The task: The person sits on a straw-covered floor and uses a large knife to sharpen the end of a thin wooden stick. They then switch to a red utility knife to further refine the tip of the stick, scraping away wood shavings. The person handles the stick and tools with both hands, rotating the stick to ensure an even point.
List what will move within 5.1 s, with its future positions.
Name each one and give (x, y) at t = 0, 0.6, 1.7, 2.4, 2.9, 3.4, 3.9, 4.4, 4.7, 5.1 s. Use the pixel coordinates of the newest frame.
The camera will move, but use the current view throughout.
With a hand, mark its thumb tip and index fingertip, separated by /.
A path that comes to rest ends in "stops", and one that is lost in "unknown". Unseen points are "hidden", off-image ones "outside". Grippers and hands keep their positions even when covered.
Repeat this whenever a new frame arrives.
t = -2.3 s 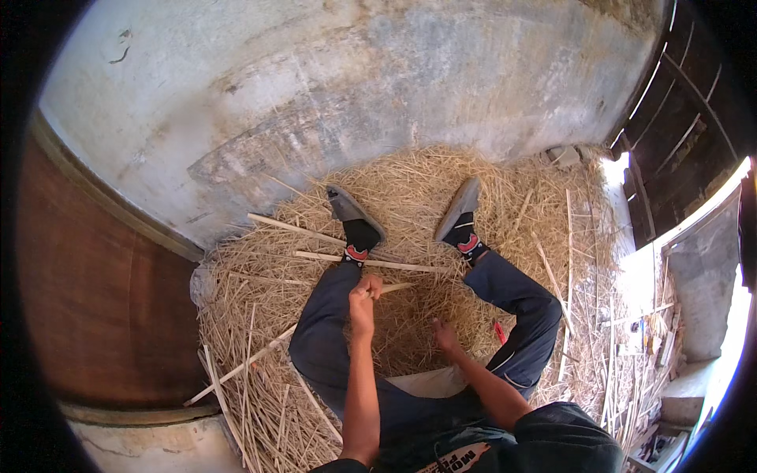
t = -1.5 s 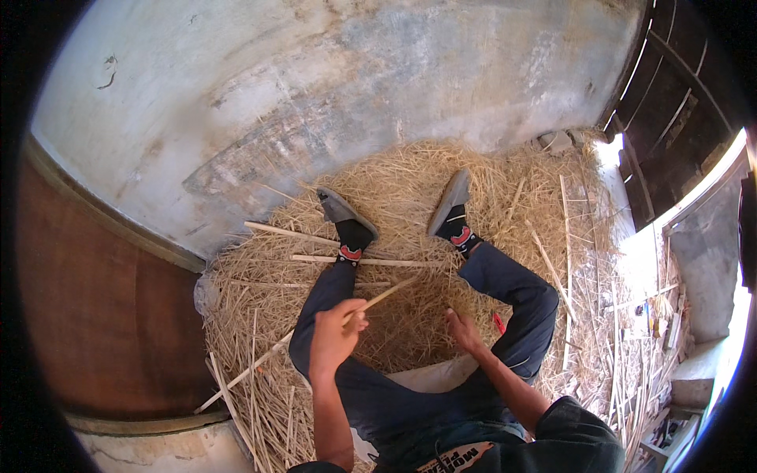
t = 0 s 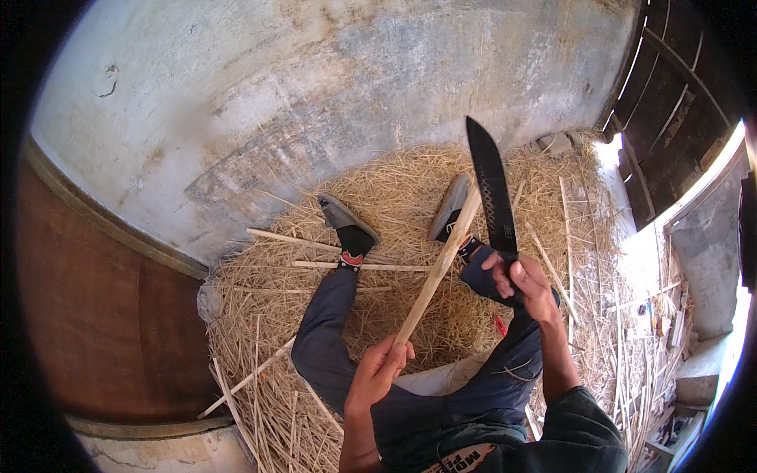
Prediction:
flat bamboo stick: (433, 280) (430, 270) (448, 282) (445, 289) (439, 284) (438, 280) (442, 274) (443, 280) (442, 280) (436, 276)
large black knife: (497, 207) (452, 211) (448, 228) (447, 240) (459, 224) (443, 233) (443, 224) (444, 232) stops
left hand: (402, 341)/(412, 354) (392, 346)/(401, 362) (414, 351)/(414, 370) (413, 353)/(413, 374) (409, 347)/(413, 367) (410, 345)/(413, 366) (415, 345)/(417, 367) (414, 347)/(417, 371) (414, 346)/(418, 370) (412, 338)/(416, 361)
right hand: (522, 261)/(487, 265) (508, 239)/(504, 253) (466, 248)/(480, 248) (466, 256)/(491, 272) (478, 243)/(489, 242) (476, 246)/(482, 241) (456, 248)/(467, 247) (460, 249)/(469, 267) (461, 246)/(472, 273) (466, 254)/(465, 261)

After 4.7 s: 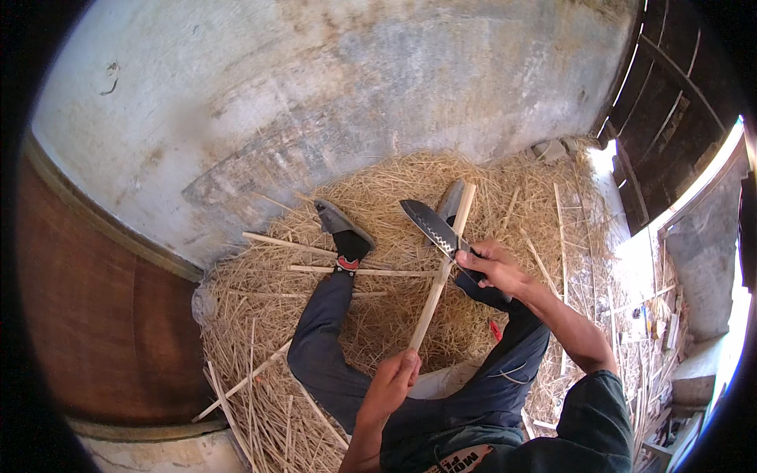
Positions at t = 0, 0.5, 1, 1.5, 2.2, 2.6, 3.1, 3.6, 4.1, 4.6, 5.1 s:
flat bamboo stick: (439, 284) (433, 280) (435, 282) (435, 278) (414, 279) (381, 287) (376, 283) (377, 270) (381, 268) stops
large black knife: (442, 235) (445, 234) (445, 241) (482, 287) (448, 296) (458, 339) (455, 333) (452, 310) (450, 298) (449, 293) (410, 277)
left hand: (411, 350)/(415, 373) (409, 342)/(414, 365) (412, 341)/(417, 364) (409, 341)/(417, 361) (383, 342)/(395, 360) (373, 312)/(366, 307) (366, 295)/(361, 290) (354, 269)/(355, 266) (362, 268)/(365, 261) (366, 263)/(368, 259) (371, 260)/(373, 255)
right hand: (458, 251)/(469, 278) (463, 258)/(462, 266) (444, 271)/(466, 258) (474, 248)/(473, 276) (477, 308)/(471, 296) (475, 347)/(472, 340) (474, 341)/(467, 334) (468, 328)/(470, 316) (468, 319)/(470, 309) (465, 316)/(465, 309) (417, 296)/(420, 292)

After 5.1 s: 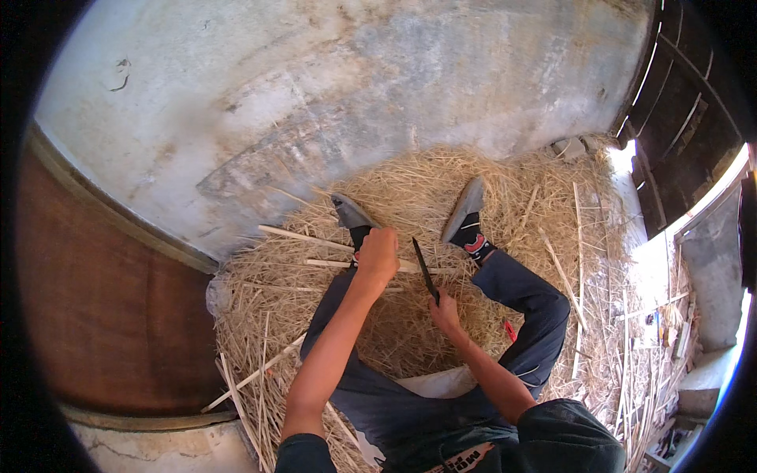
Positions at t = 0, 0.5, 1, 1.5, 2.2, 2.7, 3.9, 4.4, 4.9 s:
large black knife: (427, 274) (433, 255) (459, 221) (431, 222) (443, 278) (433, 241) (436, 249) (441, 289) (430, 260)
right hand: (433, 293)/(436, 289) (434, 283)/(438, 285) (437, 264)/(440, 266) (436, 260)/(438, 262) (442, 298)/(450, 285) (450, 258)/(443, 273) (451, 256)/(446, 270) (445, 306)/(446, 315) (442, 275)/(440, 289)

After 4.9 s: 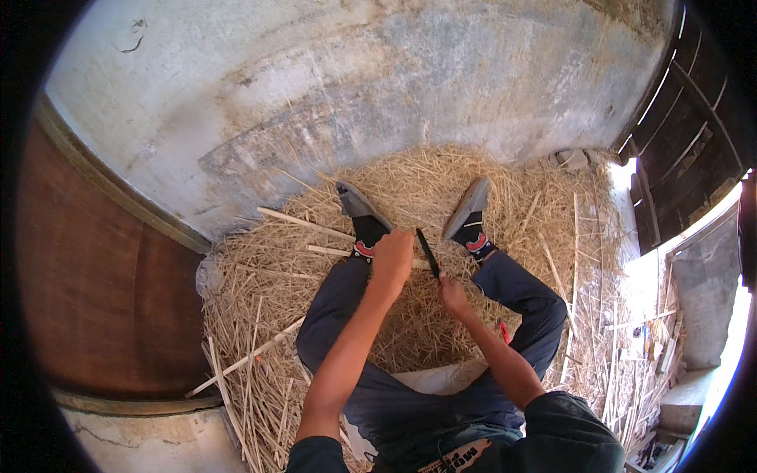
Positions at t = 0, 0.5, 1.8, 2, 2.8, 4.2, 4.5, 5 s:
flat bamboo stick: (418, 264) (412, 263) (411, 259) (419, 257) (412, 264) (435, 263) (423, 265) (421, 265)
large black knife: (429, 257) (423, 263) (442, 266) (433, 257) (449, 209) (462, 256) (446, 234) (447, 274)
left hand: (401, 251)/(399, 251) (400, 256)/(397, 258) (378, 217)/(402, 241) (391, 211)/(410, 237) (396, 231)/(397, 254) (426, 227)/(434, 248) (413, 228)/(427, 242) (419, 238)/(423, 243)
right hand: (441, 272)/(437, 286) (431, 283)/(434, 294) (444, 283)/(440, 293) (444, 276)/(439, 289) (457, 250)/(446, 265) (451, 281)/(447, 290) (453, 263)/(452, 271) (451, 299)/(452, 307)

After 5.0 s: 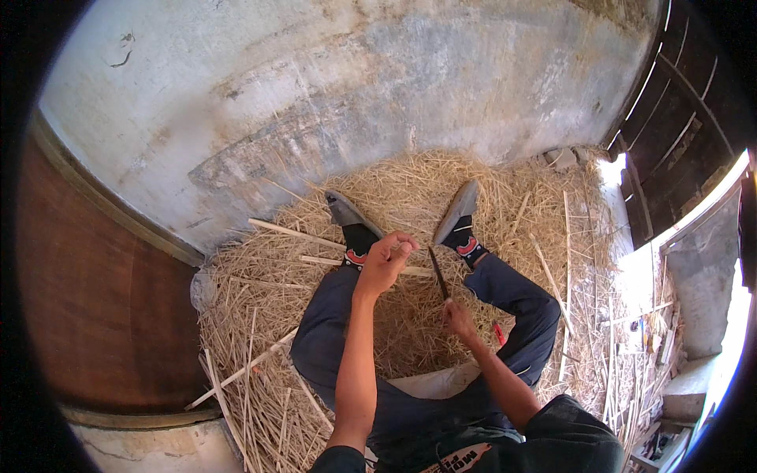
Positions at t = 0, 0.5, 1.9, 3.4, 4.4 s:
large black knife: (440, 278) (421, 263) (434, 271) (433, 266) (428, 274)
left hand: (409, 244)/(413, 249) (420, 280)/(419, 269) (393, 236)/(403, 247) (399, 255)/(406, 258) (394, 245)/(401, 254)
right hand: (445, 303)/(445, 310) (438, 282)/(439, 288) (443, 296)/(442, 303) (443, 286)/(445, 298) (437, 290)/(438, 304)

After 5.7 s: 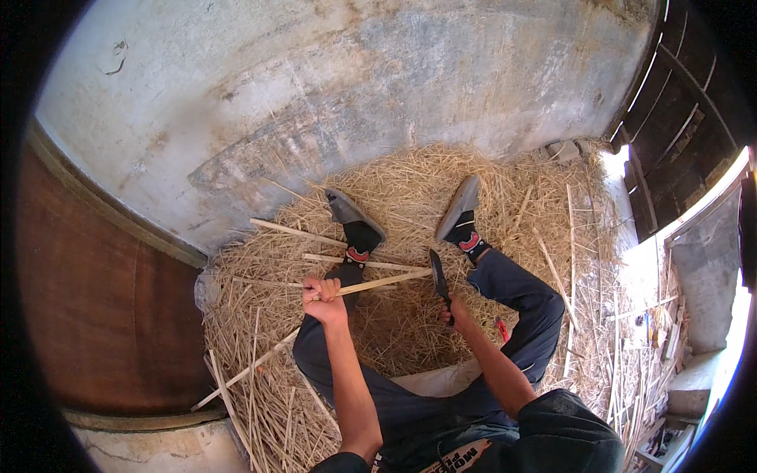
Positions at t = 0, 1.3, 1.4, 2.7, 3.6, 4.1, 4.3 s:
flat bamboo stick: (367, 285) (378, 297) (378, 297) (384, 283) (412, 280) (409, 284) (409, 289)
large black knife: (441, 284) (448, 241) (448, 241) (454, 276) (425, 247) (436, 274) (454, 251)
left hand: (315, 286)/(317, 292) (280, 325)/(289, 337) (279, 327)/(289, 338) (330, 291)/(337, 298) (396, 277)/(395, 285) (389, 289)/(387, 294) (393, 292)/(395, 300)
right hand: (449, 293)/(440, 301) (455, 250)/(459, 272) (455, 251)/(459, 274) (452, 297)/(455, 296) (435, 274)/(438, 270) (442, 296)/(442, 302) (444, 287)/(441, 291)

